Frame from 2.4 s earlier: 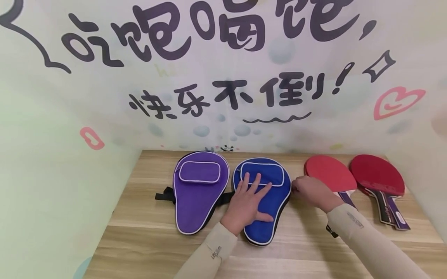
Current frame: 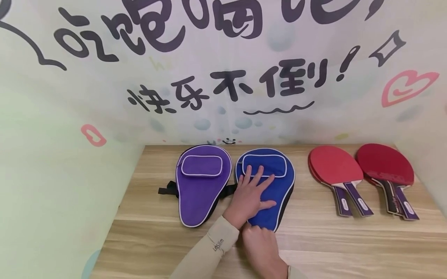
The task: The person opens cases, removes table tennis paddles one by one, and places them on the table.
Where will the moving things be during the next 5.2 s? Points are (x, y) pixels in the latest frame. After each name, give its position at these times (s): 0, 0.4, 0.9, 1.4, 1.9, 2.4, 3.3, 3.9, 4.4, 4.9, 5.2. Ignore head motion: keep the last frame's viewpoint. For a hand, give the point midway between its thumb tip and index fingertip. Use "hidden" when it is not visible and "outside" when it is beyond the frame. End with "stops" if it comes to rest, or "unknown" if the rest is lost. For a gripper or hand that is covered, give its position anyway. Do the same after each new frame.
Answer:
blue paddle case: (265, 188) (265, 188) (265, 188) (265, 187) (265, 187) (257, 181) (240, 187) (237, 189) stops
right hand: (248, 234) (246, 231) (281, 208) (289, 197) (287, 198) (284, 199) (286, 198) (286, 197) (271, 202) (254, 214) (263, 214)

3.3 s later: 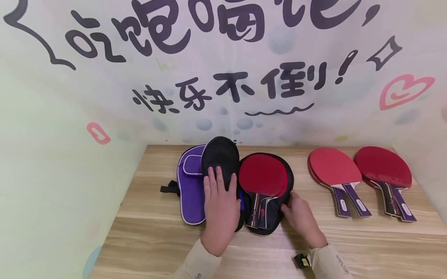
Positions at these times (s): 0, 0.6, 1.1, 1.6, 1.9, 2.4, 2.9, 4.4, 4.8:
dark red paddle with black handle: (263, 183) (263, 183) (263, 183) (261, 178) (262, 179) (266, 180) (268, 181) (392, 169) (391, 170)
left hand: (237, 187) (227, 194) stops
right hand: (286, 198) (286, 197) (271, 202) (254, 213) (262, 213) (271, 211) (275, 208) (402, 193) (403, 196)

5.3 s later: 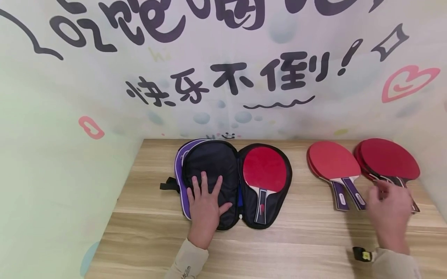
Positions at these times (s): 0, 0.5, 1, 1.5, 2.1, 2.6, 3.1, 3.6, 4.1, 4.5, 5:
bright red paddle with navy handle: (264, 177) (264, 177) (265, 178) (269, 176) (275, 173) (291, 168) (332, 163) stops
right hand: (374, 184) (270, 203) (257, 209) (269, 205) (278, 201) (296, 201) (333, 188) (337, 184) (332, 187) (332, 188) (299, 184)

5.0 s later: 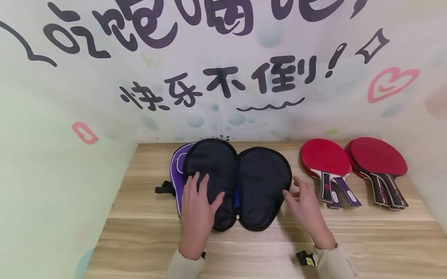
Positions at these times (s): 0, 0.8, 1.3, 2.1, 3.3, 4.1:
blue paddle case: (238, 185) (247, 186) (262, 185) (262, 187) (255, 178) hidden
left hand: (215, 184) (217, 190) (252, 201) (245, 199) (238, 201) unknown
right hand: (292, 183) (289, 185) (290, 183) (289, 185) (281, 176) unknown

